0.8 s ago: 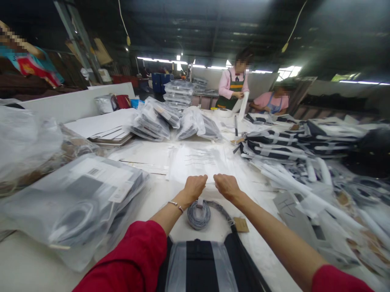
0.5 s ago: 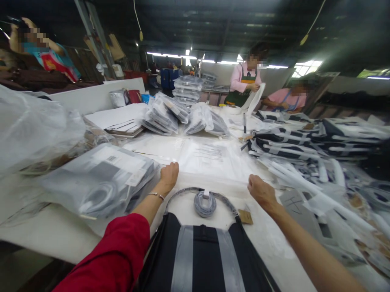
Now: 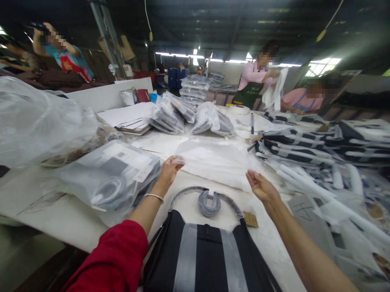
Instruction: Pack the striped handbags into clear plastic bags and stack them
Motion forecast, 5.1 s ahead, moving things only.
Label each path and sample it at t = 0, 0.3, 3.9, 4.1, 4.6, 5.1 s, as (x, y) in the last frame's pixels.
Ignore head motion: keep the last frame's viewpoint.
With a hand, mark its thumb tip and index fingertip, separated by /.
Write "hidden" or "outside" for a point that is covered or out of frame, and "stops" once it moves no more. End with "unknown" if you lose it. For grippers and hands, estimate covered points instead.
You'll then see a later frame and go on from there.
black handbag with gray stripes: (208, 256) (208, 256) (208, 256) (208, 256) (207, 267) (210, 238)
clear plastic bag: (212, 161) (210, 165) (203, 210) (205, 207) (206, 231) (210, 230)
left hand: (183, 159)/(183, 158) (189, 182)/(185, 187) (148, 239)/(145, 245) (160, 222)/(153, 229) (137, 266)/(134, 280) (156, 266)/(148, 246)
right hand: (249, 173)/(258, 175) (233, 186)/(238, 188) unknown

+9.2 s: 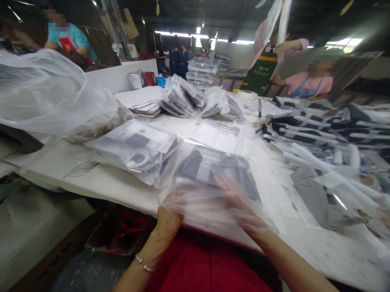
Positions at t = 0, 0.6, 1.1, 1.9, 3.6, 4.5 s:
black handbag with gray stripes: (213, 175) (217, 190) (215, 183) (212, 177) hidden (218, 186)
clear plastic bag: (213, 183) (218, 199) (214, 193) (211, 190) (214, 190) (217, 198)
left hand: (179, 202)/(186, 193) (196, 253)/(204, 244) (162, 210)/(165, 206) (166, 214)/(160, 211) (208, 227)/(205, 225) (161, 243)/(161, 239)
right hand: (225, 194)/(217, 179) (229, 214)/(223, 199) (246, 229)/(231, 212) (216, 184)/(220, 172) unknown

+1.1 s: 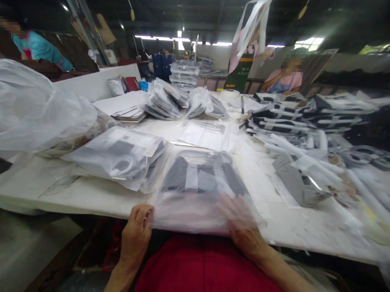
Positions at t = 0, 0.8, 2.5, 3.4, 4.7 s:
left hand: (151, 215)/(154, 210) (155, 218)/(150, 215) (198, 224)/(197, 223) (152, 248)/(152, 244) (140, 236)/(133, 221)
right hand: (234, 220)/(218, 206) (204, 181)/(207, 169) unknown

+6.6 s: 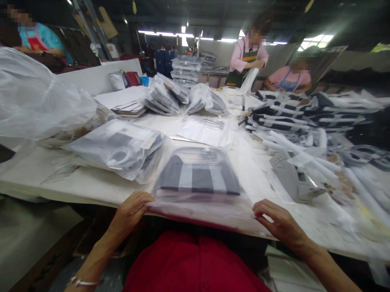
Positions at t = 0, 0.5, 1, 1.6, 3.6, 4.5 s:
clear plastic bag: (200, 183) (198, 183) (200, 183) (197, 172) (199, 175) (189, 173)
left hand: (149, 203)/(153, 203) (149, 204)/(153, 203) (149, 207)/(151, 206) (148, 182)/(152, 188) (173, 172)/(166, 174) (201, 200)/(211, 186)
right hand: (256, 214)/(256, 218) (252, 218)/(244, 214) (254, 213)/(251, 212) (243, 184)/(246, 189) unknown

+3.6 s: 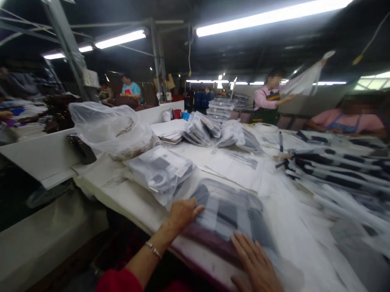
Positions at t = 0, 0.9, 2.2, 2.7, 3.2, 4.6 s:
black handbag with gray stripes: (227, 214) (224, 210) (226, 211) (223, 209) (223, 212) (221, 222)
clear plastic bag: (227, 219) (220, 214) (225, 217) (223, 215) (219, 215) (221, 224)
left hand: (201, 208)/(193, 208) (227, 255)/(242, 241) (238, 271)/(245, 241) (241, 281)/(245, 242) (227, 255)/(242, 241) (240, 277)/(242, 241)

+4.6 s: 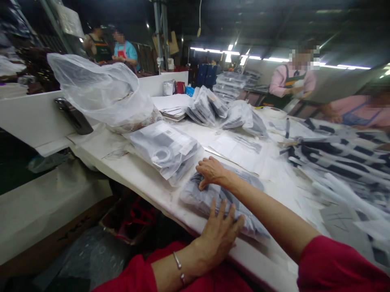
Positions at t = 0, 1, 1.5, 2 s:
black handbag with gray stripes: (225, 199) (229, 194) (238, 178) (169, 131)
clear plastic bag: (225, 200) (229, 196) (238, 177) (170, 132)
left hand: (239, 244)/(245, 217) (194, 184)/(191, 180) (184, 205)/(185, 181) (178, 150)/(180, 145)
right hand: (200, 188)/(199, 172) (267, 198)/(260, 200) (266, 173)/(264, 167) (202, 134)/(192, 141)

